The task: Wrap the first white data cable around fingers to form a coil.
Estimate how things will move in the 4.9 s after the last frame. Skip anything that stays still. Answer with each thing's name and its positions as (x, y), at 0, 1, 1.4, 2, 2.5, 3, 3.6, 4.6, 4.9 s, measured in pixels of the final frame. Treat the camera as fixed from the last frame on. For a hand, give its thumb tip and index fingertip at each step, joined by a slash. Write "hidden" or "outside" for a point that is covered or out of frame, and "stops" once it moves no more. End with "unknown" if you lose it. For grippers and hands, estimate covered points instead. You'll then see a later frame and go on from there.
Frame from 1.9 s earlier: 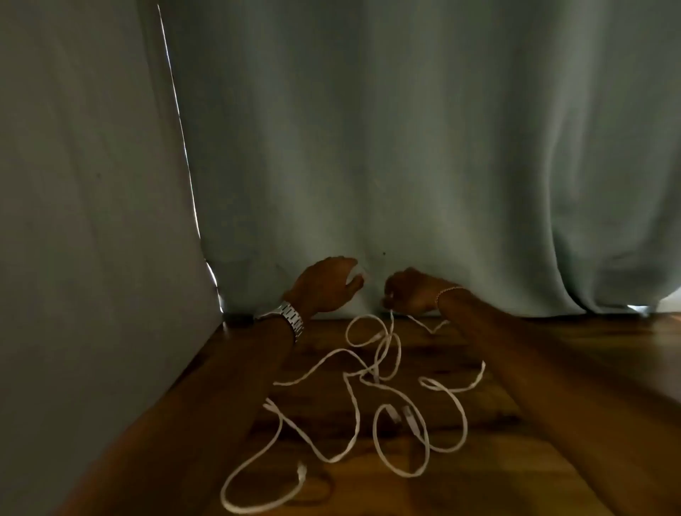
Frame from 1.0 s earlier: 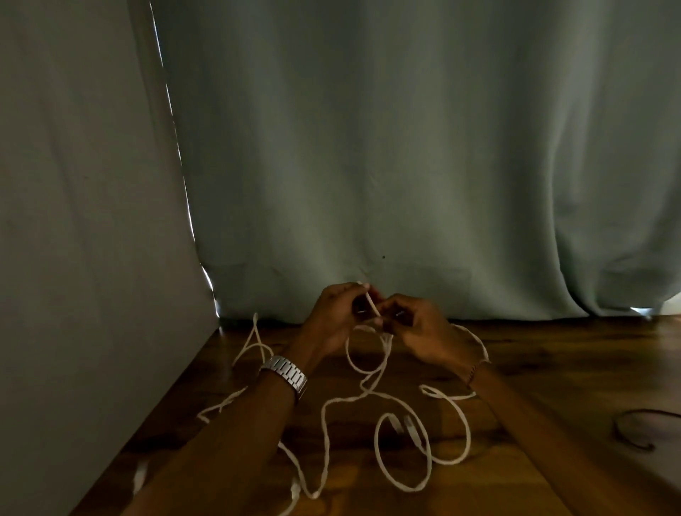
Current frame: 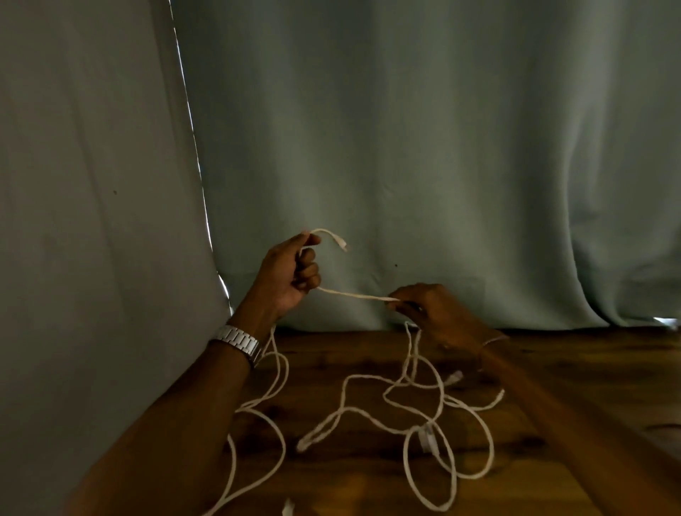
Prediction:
white data cable: (410, 394) (432, 389) (407, 370) (395, 356) (396, 378) (404, 371) (416, 370) (393, 381) (394, 382)
left hand: (306, 235)/(320, 244) (353, 288)/(365, 307) (343, 266)/(366, 272) (344, 253)/(366, 249) (346, 252)/(362, 253) (381, 286)/(399, 289) (375, 288)/(388, 297) (360, 271)/(371, 258) (374, 291)/(397, 287)
right hand: (394, 305)/(385, 303) (383, 290)/(390, 294) (374, 271)/(359, 267) (372, 311)/(362, 310) (382, 334)/(383, 347) (393, 313)/(387, 305) (394, 281)/(396, 283) (382, 332)/(374, 335) (395, 302)/(385, 296)

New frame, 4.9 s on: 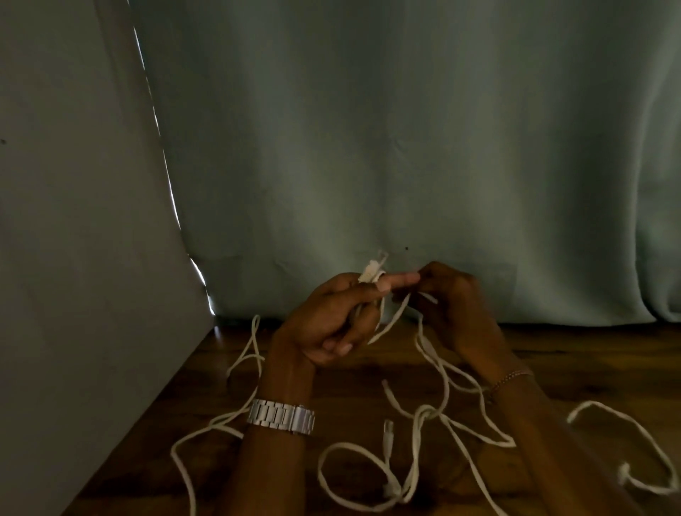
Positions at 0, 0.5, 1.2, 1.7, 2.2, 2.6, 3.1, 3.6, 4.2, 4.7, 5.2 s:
white data cable: (410, 410) (419, 398) (358, 349) (340, 363) (337, 341) (317, 337) (322, 336) (345, 327) (363, 302) (357, 295) (355, 317)
white data cable: (500, 442) (500, 442) (458, 425) (442, 443) (444, 425) (439, 377) (449, 414) (440, 412) stops
left hand: (384, 286)/(415, 280) (411, 307)/(407, 332) (318, 229)/(339, 217) (282, 225)/(308, 214) (256, 230)/(272, 215) (237, 236)/(250, 218) (257, 228)/(272, 210) (288, 226)/(314, 216) (325, 226)/(366, 218) (340, 233)/(367, 228) (373, 251)/(407, 257)
right hand: (410, 298)/(397, 291) (408, 281)/(407, 274) (378, 350)/(370, 345) (378, 385)/(366, 346) (412, 334)/(411, 339) (448, 299)/(441, 292) (345, 371)/(348, 326) (377, 322)/(370, 315) (378, 283)/(348, 315) (375, 279)/(365, 276) (359, 297)/(347, 293)

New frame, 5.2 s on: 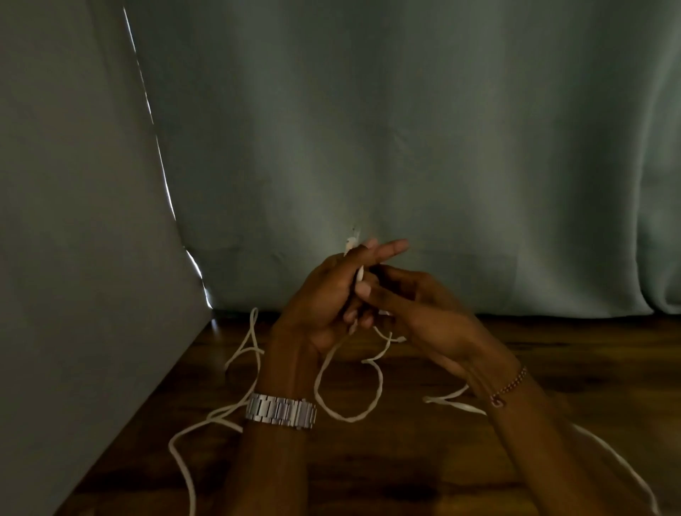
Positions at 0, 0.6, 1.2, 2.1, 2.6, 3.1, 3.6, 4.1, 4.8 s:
white data cable: (356, 309) (359, 296) (368, 311) (353, 298) (343, 293) (373, 338) (389, 350) (375, 322) (363, 317)
left hand: (374, 240)/(409, 247) (363, 245)/(382, 234) (401, 300)/(424, 283) (350, 254)/(355, 241) (334, 241)/(358, 222) (402, 288)/(428, 280) (423, 319)/(442, 319) (397, 284)/(406, 267) (378, 260)/(396, 256)
right hand: (361, 287)/(348, 284) (369, 344)/(350, 334) (396, 312)/(391, 315) (379, 312)/(369, 325) (379, 349)/(370, 361) (438, 304)/(431, 302) (434, 266)/(442, 290) (422, 242)/(398, 272) (412, 248)/(380, 262)

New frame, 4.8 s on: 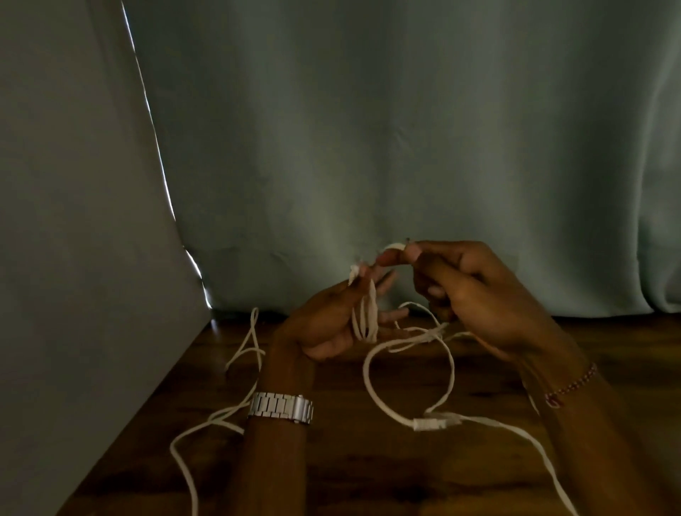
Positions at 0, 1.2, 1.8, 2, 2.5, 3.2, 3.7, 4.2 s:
white data cable: (366, 317) (389, 348) (376, 334) (366, 318) (368, 286) (363, 273) (369, 286) (377, 293)
left hand: (381, 260)/(399, 255) (428, 318)/(454, 308) (399, 289)/(409, 303) (377, 272)/(388, 286) (354, 249)/(398, 259) (349, 241)/(370, 253) (364, 253)/(356, 279) (373, 258)/(353, 291)
right hand: (417, 247)/(385, 262) (414, 323)/(406, 315) (429, 288)/(417, 288) (408, 312)/(405, 314) (380, 333)/(374, 339) (384, 364)/(377, 354) (397, 298)/(383, 287) (397, 284)/(380, 274)

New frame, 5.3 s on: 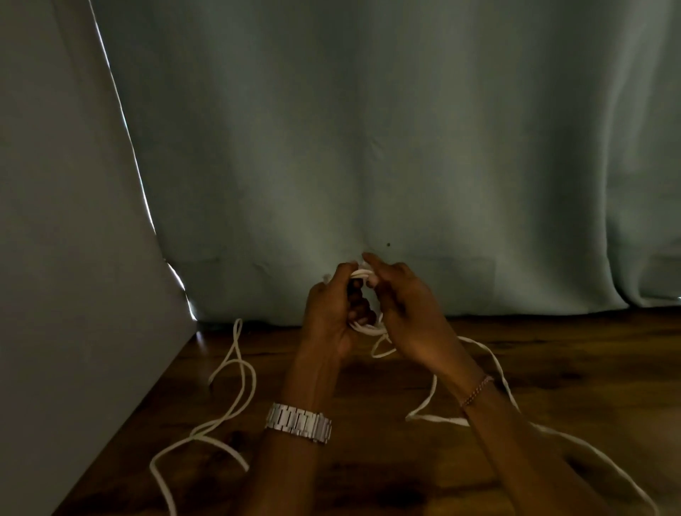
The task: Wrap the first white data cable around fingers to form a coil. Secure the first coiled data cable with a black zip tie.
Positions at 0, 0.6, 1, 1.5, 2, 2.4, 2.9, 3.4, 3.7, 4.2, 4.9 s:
white data cable: (364, 301) (393, 298) (389, 306) (373, 314) (372, 316) (395, 304) (386, 305) (401, 304) (405, 302) (426, 310) (607, 388)
left hand: (357, 266)/(365, 286) (382, 256)/(404, 283) (385, 266)/(379, 294) (373, 262)/(361, 302) (380, 278)/(373, 311) (393, 265)/(411, 289) (355, 265)/(368, 296) (382, 273)/(397, 288) (389, 274)/(398, 290) (401, 280)/(408, 295) (575, 340)/(589, 354)
right hand: (377, 282)/(364, 247) (411, 253)/(387, 273) (399, 258)/(383, 281) (387, 262)/(366, 301) (395, 268)/(381, 310) (407, 265)/(391, 304) (426, 252)/(388, 273) (438, 263)/(421, 276) (453, 266)/(444, 271) (519, 311)/(502, 320) outside

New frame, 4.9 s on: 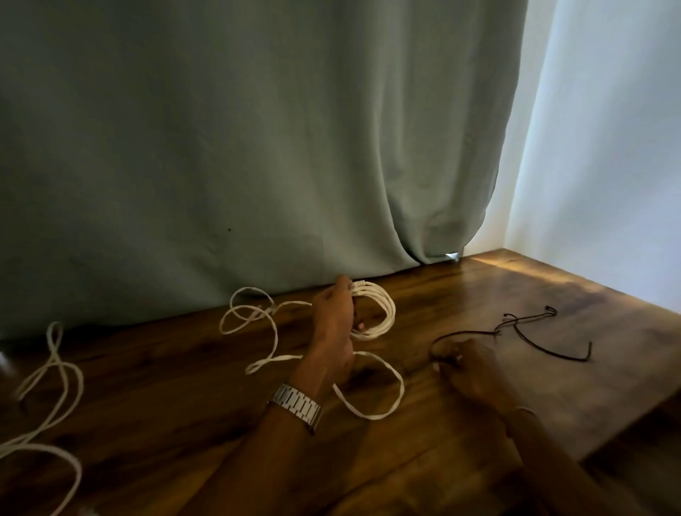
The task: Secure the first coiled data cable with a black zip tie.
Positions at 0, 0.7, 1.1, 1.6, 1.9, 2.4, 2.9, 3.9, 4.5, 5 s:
white data cable: (367, 310) (278, 295) (203, 275) (183, 273) (178, 273) (186, 277) (175, 278) (179, 284) (210, 243) (221, 256)
black zip tie: (449, 335) (358, 323) (280, 313) (251, 322) (261, 318) (262, 319) (245, 307) (239, 315) (254, 299) (243, 298)
left hand: (350, 282)/(357, 289) (256, 263)/(270, 271) (184, 246)/(181, 260) (167, 242)/(159, 257) (160, 243)/(155, 259) (172, 245)/(163, 262) (160, 248)/(158, 260) (149, 238)/(172, 265) (233, 263)/(231, 244) (233, 264)/(223, 258)
right hand: (439, 369)/(434, 361) (339, 254)/(340, 262) (247, 244)/(245, 242) (211, 273)/(198, 281) (211, 280)/(198, 283) (214, 286)/(199, 289) (206, 264)/(187, 277) (183, 285)/(186, 290) (221, 255)/(216, 266) (216, 246)/(216, 264)

